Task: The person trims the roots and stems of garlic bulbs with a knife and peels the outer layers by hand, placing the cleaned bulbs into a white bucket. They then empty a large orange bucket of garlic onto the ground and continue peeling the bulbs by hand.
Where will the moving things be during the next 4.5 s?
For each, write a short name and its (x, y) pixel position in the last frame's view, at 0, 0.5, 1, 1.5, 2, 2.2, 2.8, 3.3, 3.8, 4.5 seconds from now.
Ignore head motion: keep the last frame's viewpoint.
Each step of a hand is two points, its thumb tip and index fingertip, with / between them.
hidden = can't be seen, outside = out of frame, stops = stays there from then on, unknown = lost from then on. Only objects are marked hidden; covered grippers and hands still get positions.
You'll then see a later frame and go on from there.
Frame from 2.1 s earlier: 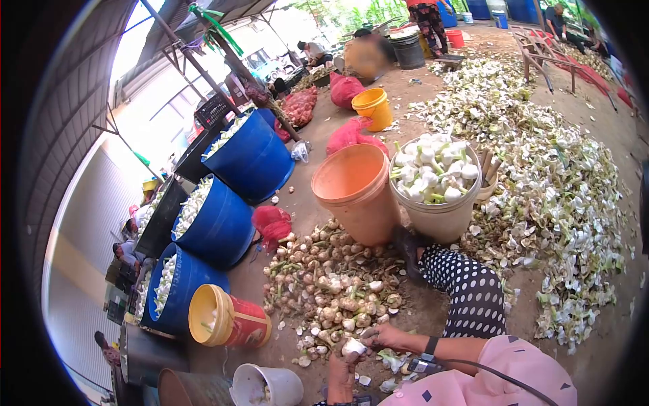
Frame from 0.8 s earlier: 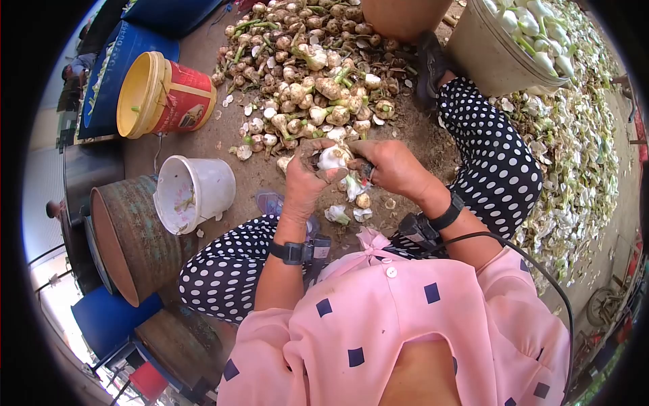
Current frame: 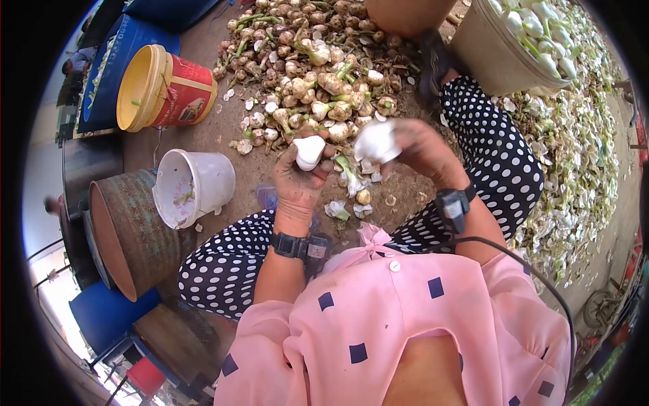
small knife: hidden hidden (317, 119) (361, 139) (374, 155) (374, 158) (393, 158) (378, 168) (364, 176) (362, 169)
white garlic bulb: (309, 151) (357, 25) hidden hidden hidden hidden hidden hidden hidden hidden
garlic bulb with thick green stem: hidden hidden (249, 133) (322, 149) (338, 152) (341, 151) (323, 161) (315, 156) (336, 160) (341, 144)
left hand: (290, 147)/(308, 133) (288, 126)/(281, 124) (253, 133)/(248, 129) (344, 167)/(315, 122) (327, 152)/(331, 133) (316, 143)/(341, 139) (323, 176)/(319, 140) (299, 156)/(300, 141) (338, 172)/(331, 156) (331, 152)/(330, 142)
right hand: (395, 147)/(378, 136) (368, 25)/(361, 23) (307, 118)/(308, 110) (339, 121)/(329, 125) (358, 148)/(352, 135) (360, 152)/(355, 144) (366, 148)/(357, 138) (390, 175)/(377, 151) (365, 173)/(362, 157) (365, 167)/(368, 156)

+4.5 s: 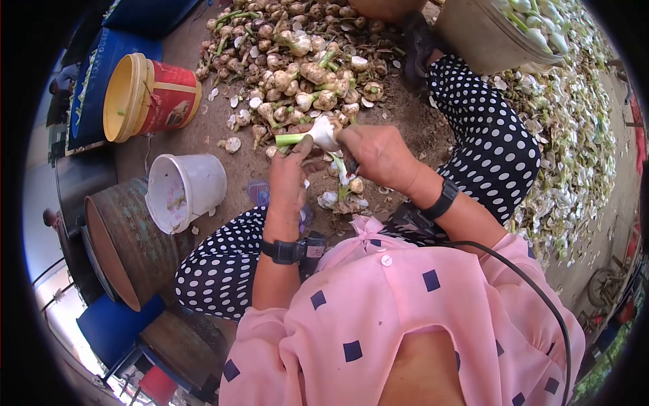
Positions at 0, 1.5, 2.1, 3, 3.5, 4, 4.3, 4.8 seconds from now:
small knife: (347, 157) (345, 157) (357, 119) (383, 137) (373, 143) (374, 144) (366, 164) (364, 153)
garlic bulb with green stem: (232, 144) (233, 145) (327, 126) (342, 137) (333, 144) (320, 118) (314, 139) (306, 134)
left hand: (313, 142)/(312, 132) (241, 142)/(233, 141) (340, 141)/(325, 103) (363, 157)/(326, 116) (309, 131)/(326, 131) (309, 130)/(308, 115) (293, 127)/(303, 123) (291, 128)/(300, 118)
right hand: (350, 154)/(352, 143) (352, 162)/(338, 145) (335, 108)/(330, 109) (358, 130)/(349, 124) (362, 142)/(347, 130) (355, 136)/(350, 123) (345, 175)/(332, 164) (362, 152)/(356, 109)

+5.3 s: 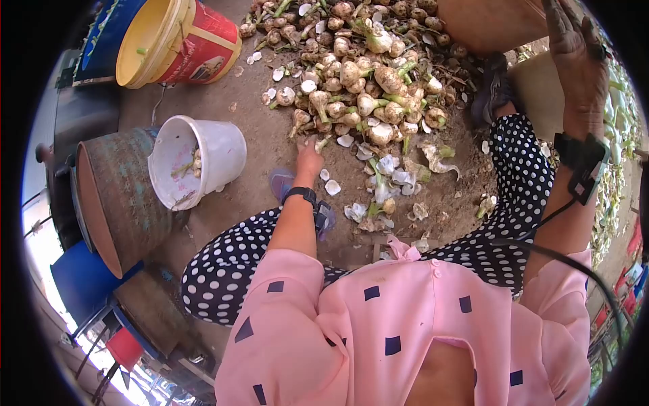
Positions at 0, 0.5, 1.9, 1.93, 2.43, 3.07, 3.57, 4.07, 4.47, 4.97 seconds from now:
small knife: hidden (419, 161) (435, 220) (436, 222) (438, 224) (437, 234) (433, 253) hidden hidden hidden
garlic bulb with short stem: (310, 145) (383, 155) (407, 194) (400, 193) (410, 221) (416, 224) (420, 203) (334, 157) (110, 37) hidden
left hand: (315, 152)/(312, 134) (402, 175)/(382, 139) (407, 208)/(395, 161) (403, 203)/(390, 160) (424, 248)/(422, 190) (430, 250)/(431, 193) (408, 186)/(414, 167) (302, 139)/(321, 132) (187, 71)/(197, 68) (289, 128)/(287, 126)
right hand: (525, 53)/(510, 40) (408, 140)/(396, 129) (436, 205)/(425, 193) (428, 213)/(419, 198) (441, 225)/(429, 205) (437, 235)/(430, 209) (432, 235)/(429, 221) (456, 211)/(454, 173) (441, 197)/(440, 194) (433, 185)/(421, 164)

